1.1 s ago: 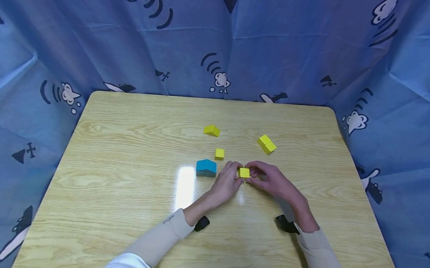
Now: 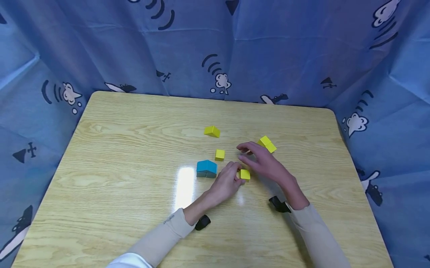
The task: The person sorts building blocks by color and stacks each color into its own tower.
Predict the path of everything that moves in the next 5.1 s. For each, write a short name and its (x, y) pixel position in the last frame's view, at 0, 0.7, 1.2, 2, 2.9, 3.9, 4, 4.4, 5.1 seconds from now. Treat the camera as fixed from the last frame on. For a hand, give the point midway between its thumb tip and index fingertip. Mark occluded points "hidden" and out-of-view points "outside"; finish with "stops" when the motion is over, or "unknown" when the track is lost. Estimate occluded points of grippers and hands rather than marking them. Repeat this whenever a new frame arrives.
yellow cube block: (220, 155) (220, 155) (220, 156) (230, 151) (250, 159) (257, 174) stops
right hand: (245, 153) (228, 153) (228, 156) (236, 152) (256, 160) (262, 175) (262, 177) stops

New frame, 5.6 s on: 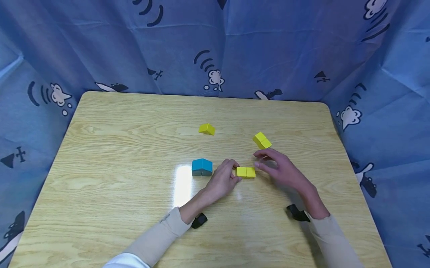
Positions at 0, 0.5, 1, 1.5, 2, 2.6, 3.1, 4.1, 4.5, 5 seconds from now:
yellow cube block: (265, 144) (265, 144) (265, 146) (264, 153) (260, 157) (249, 165) (245, 169) stops
right hand: (262, 160) (272, 143) (272, 143) (270, 150) (267, 156) (257, 164) (250, 170) (260, 152) (264, 143) (265, 138)

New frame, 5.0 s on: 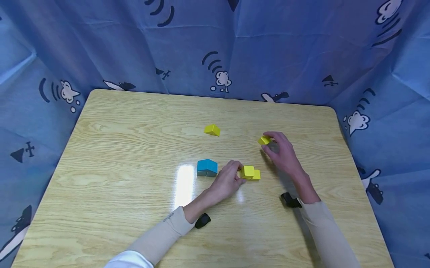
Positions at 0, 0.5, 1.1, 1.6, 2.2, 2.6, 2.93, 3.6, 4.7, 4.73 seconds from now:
yellow cube block: (265, 140) (265, 143) (265, 151) (263, 159) (261, 170) (260, 172) stops
right hand: (271, 140) (270, 142) (271, 152) (270, 160) (267, 170) (265, 172) (264, 173) (263, 174) (267, 154) (266, 152)

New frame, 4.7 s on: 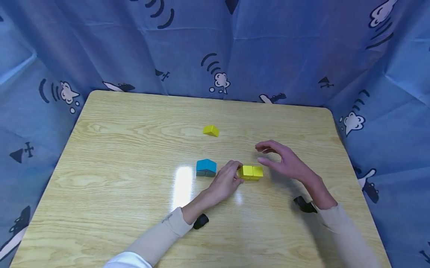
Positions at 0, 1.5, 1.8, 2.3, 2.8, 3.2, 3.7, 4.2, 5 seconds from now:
yellow triangular block: (211, 130) (211, 130) (211, 130) (211, 130) (210, 130) (213, 132) (223, 134) (234, 142) (252, 155)
right hand: (265, 152) (236, 130) (229, 129) (221, 129) (217, 131) (221, 132) (231, 135) (243, 143) (262, 157)

